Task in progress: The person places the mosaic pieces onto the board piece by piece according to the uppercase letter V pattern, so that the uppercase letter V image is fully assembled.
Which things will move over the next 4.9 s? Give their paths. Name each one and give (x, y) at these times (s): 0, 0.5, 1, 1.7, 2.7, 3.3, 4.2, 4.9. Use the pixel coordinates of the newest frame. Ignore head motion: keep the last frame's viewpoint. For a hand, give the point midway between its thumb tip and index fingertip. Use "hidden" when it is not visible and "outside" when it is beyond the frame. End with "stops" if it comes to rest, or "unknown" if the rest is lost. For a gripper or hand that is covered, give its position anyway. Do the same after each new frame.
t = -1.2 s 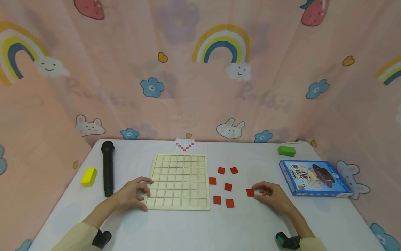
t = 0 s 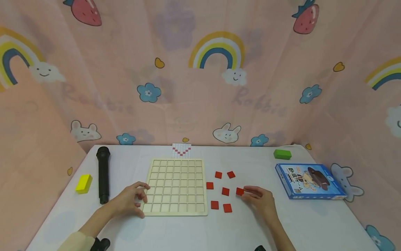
red square mosaic tile: (240, 192) (227, 190) (212, 191) (194, 194) (181, 198) (177, 198) stops
right hand: (249, 189) (236, 188) (220, 189) (203, 192) (189, 196) (186, 196) (206, 189) (236, 179)

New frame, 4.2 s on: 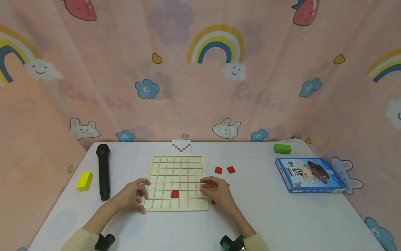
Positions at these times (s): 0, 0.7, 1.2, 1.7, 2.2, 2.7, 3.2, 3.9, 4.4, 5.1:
red square mosaic tile: (231, 169) (231, 169) (231, 169) (230, 170) (229, 170) (231, 170) (226, 172) (221, 177) (209, 180) (182, 184)
right hand: (206, 185) (236, 174) (240, 167) (238, 166) (237, 167) (239, 168) (235, 170) (229, 174) (216, 178) (190, 182)

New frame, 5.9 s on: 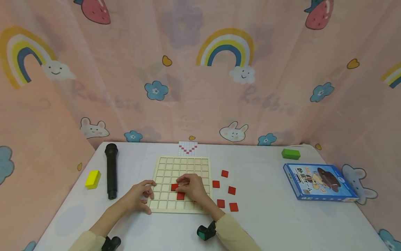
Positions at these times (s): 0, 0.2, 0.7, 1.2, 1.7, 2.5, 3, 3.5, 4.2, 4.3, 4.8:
red square mosaic tile: (225, 174) (225, 174) (225, 174) (225, 174) (226, 172) (214, 171) (202, 174) (184, 177) (171, 180) (170, 180) (167, 180)
right hand: (183, 185) (182, 183) (207, 177) (233, 171) (233, 170) (224, 170) (210, 172) (193, 175) (179, 178) stops

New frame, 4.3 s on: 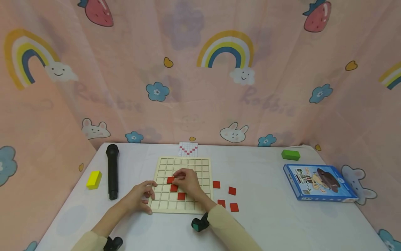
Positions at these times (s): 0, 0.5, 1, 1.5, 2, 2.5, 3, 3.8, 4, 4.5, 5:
red square mosaic tile: (232, 191) (232, 191) (232, 191) (232, 190) (233, 188) (233, 183) (224, 178) (206, 174) (200, 173) (187, 172) (171, 172)
right hand: (179, 178) (181, 176) (218, 178) (241, 188) (241, 186) (241, 182) (232, 177) (214, 172) (209, 172) (195, 170) (179, 170)

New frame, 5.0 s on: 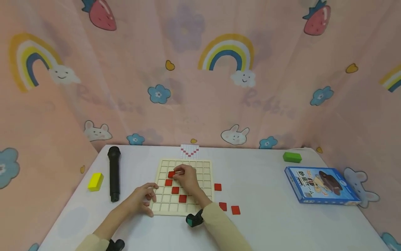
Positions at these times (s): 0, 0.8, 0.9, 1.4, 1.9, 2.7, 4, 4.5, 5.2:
red square mosaic tile: (172, 174) (162, 175) stops
red square mosaic tile: (236, 210) (236, 210) (236, 210) (236, 210) (236, 210) (235, 204) (197, 191) (191, 190) (191, 190)
right hand: (180, 172) (172, 173) (172, 173) (189, 177) (235, 198) (243, 202) (206, 190) (200, 187) (228, 186)

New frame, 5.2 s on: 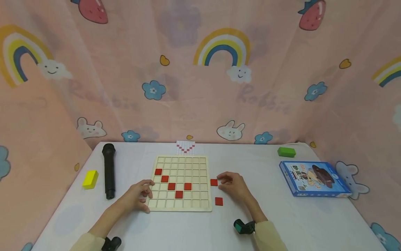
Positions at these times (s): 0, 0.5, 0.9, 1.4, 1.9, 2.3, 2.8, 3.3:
red square mosaic tile: (214, 183) (216, 179) (214, 177) (207, 176) (200, 179) (196, 179) stops
right hand: (224, 181) (225, 178) (222, 175) (215, 174) (208, 176) (204, 176) (212, 175) (223, 184)

